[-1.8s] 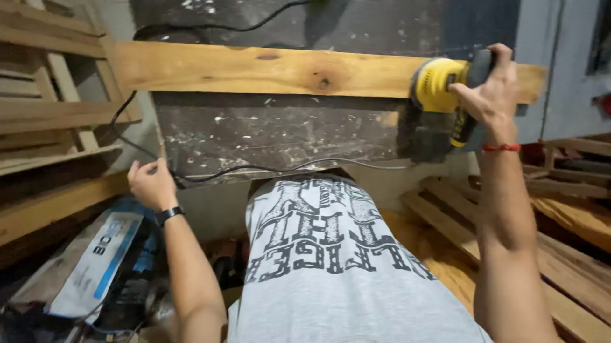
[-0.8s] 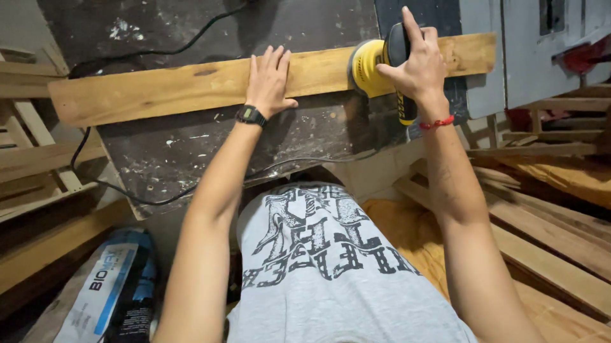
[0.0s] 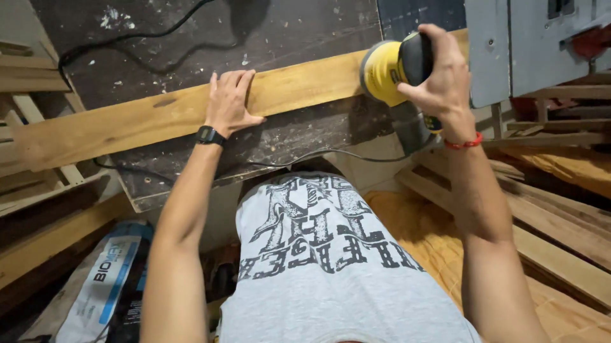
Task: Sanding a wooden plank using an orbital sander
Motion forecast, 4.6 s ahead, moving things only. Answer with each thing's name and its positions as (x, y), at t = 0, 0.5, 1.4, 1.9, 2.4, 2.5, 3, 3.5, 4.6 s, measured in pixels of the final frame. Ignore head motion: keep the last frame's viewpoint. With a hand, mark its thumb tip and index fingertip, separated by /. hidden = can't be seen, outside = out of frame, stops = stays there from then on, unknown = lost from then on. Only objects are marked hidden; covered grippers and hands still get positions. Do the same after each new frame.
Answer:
yellow and black orbital sander: (398, 74) (364, 80) (312, 91) (342, 83) (386, 78) (394, 76) (411, 58) (376, 55) (283, 65)
long wooden plank with a knot: (248, 97) (238, 104) (252, 97) (253, 97) (253, 97) (254, 97) (252, 95) (241, 100) (233, 103)
left hand: (263, 121)/(253, 73) (268, 127)/(247, 78) (272, 127)/(249, 76) (265, 122)/(249, 77) (266, 122)/(249, 77) (266, 122)/(249, 77) (266, 121)/(249, 76) (266, 124)/(244, 73) (272, 116)/(234, 67)
right hand: (405, 84)/(422, 29) (369, 92)/(373, 36) (306, 120)/(310, 64) (339, 108)/(349, 55) (387, 96)/(407, 43) (397, 93)/(416, 38) (415, 59)/(438, 13) (378, 50)/(387, 1) (274, 60)/(267, 8)

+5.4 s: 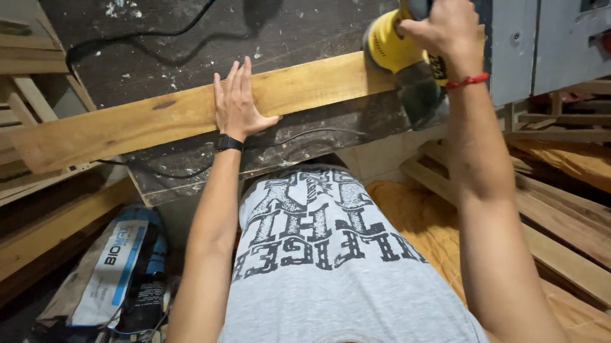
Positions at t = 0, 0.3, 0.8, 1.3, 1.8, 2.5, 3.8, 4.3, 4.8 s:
yellow and black orbital sander: (405, 43) (403, 51) (342, 70) (286, 86) (310, 97) (289, 113) (312, 81) (302, 108) (332, 76)
long wooden plank with a knot: (250, 98) (250, 98) (247, 99) (248, 99) (250, 96) (253, 95) (256, 93) (259, 92) (266, 91)
left hand: (280, 115)/(246, 60) (280, 118)/(251, 63) (257, 102)/(250, 61) (243, 97)/(254, 62) (248, 96)/(257, 68) (249, 91)/(258, 67) (250, 91)/(257, 65) (251, 92)/(260, 67) (261, 90)/(262, 68)
right hand: (400, 27)/outside (408, 40)/(424, 0) (343, 69)/(347, 14) (289, 106)/(279, 46) (311, 122)/(313, 70) (284, 142)/(278, 101) (307, 102)/(314, 50) (293, 133)/(295, 96) (325, 97)/(338, 43)

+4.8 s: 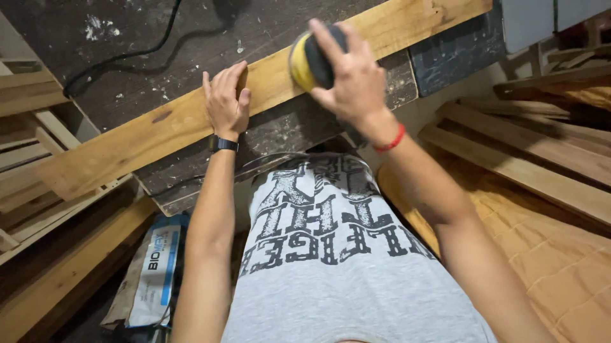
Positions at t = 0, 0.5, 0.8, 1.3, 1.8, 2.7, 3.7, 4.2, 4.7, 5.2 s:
yellow and black orbital sander: (317, 61) (370, 65) (347, 70) (383, 48) (421, 37) (349, 43) (241, 67) (280, 46) (236, 67) (284, 42)
long wooden plank with a knot: (254, 88) (255, 88) (255, 88) (255, 88) (252, 87) (247, 91) (242, 96) (245, 92) stops
left hand: (248, 89)/(247, 64) (264, 92)/(247, 62) (271, 89)/(251, 63) (267, 87)/(250, 64) (266, 87)/(250, 64) (235, 93)/(217, 56) (230, 102)/(208, 61) (233, 96)/(213, 59) (235, 99)/(198, 64) (248, 97)/(212, 59)
right hand: (314, 84)/(314, 24) (366, 84)/(387, 28) (342, 98)/(354, 41) (375, 63)/(406, 4) (421, 30)/outside (345, 40)/outside (236, 65)/(218, 14) (275, 30)/outside (231, 65)/(209, 10) (275, 29)/outside

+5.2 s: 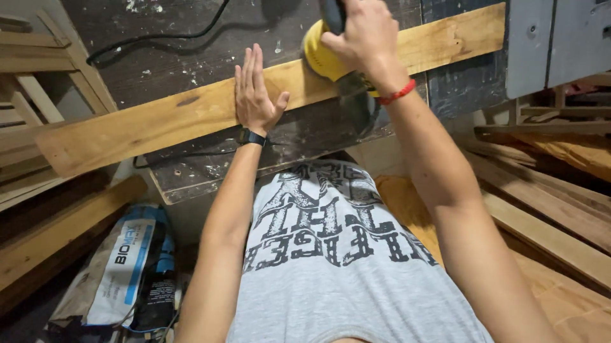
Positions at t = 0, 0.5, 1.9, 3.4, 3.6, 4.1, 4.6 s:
yellow and black orbital sander: (334, 48) (379, 51) (347, 72) (479, 48) (485, 48) (478, 63) (463, 55)
black power cord: (136, 166) (136, 166) (45, 212) (236, 173) (218, 137) (195, 125) (195, 125)
left hand: (288, 93)/(258, 51) (289, 91)/(272, 57) (4, 200)/(12, 195) (251, 173)/(256, 186) (266, 148)/(254, 167) (364, 94)/(359, 39) (360, 90)/(360, 40)
right hand: (329, 35)/(343, 8) (374, 37)/outside (348, 63)/(380, 3) (485, 46)/outside (488, 48)/outside (473, 71)/(529, 16) (452, 67)/(508, 11)

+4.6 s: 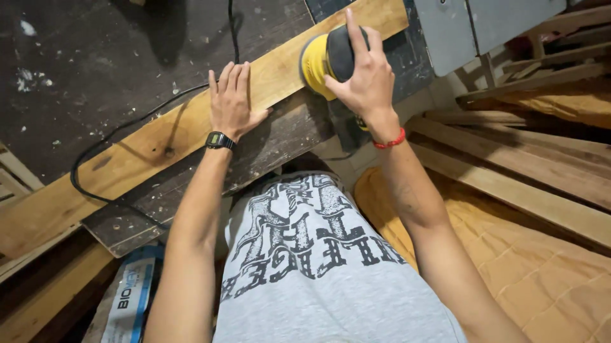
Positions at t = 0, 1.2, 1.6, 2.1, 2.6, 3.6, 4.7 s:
yellow and black orbital sander: (330, 63) (378, 59) (353, 72) (300, 90) (325, 64) (334, 35) (273, 57)
long wooden plank with a knot: (191, 127) (178, 146) (177, 146) (177, 147) stops
left hand: (269, 110)/(247, 64) (251, 132)/(230, 88) (251, 131)/(228, 87) (252, 132)/(227, 88) (251, 132)/(228, 89) (251, 134)/(224, 90) (252, 131)/(213, 86)
right hand: (329, 75)/(349, 12) (383, 60)/(411, 4) (356, 79)/(379, 22) (299, 108)/(306, 51) (324, 67)/(337, 5) (336, 27)/outside (271, 53)/(270, 4)

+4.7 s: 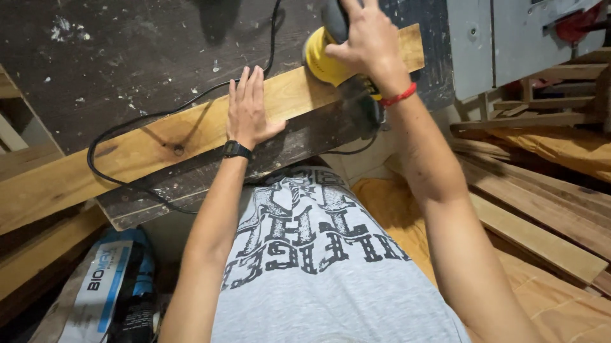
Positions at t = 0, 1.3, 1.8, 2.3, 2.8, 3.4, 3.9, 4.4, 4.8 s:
yellow and black orbital sander: (332, 52) (344, 55) (308, 75) (364, 59) (402, 58) (345, 79) (358, 61) (371, 74) (343, 74)
right hand: (332, 49)/(341, 2) (343, 47)/(357, 11) (307, 77)/(305, 16) (365, 56)/(388, 28) (409, 52)/(438, 17) (344, 90)/(362, 30) (362, 55)/(382, 26) (373, 81)/(397, 24) (346, 82)/(359, 20)

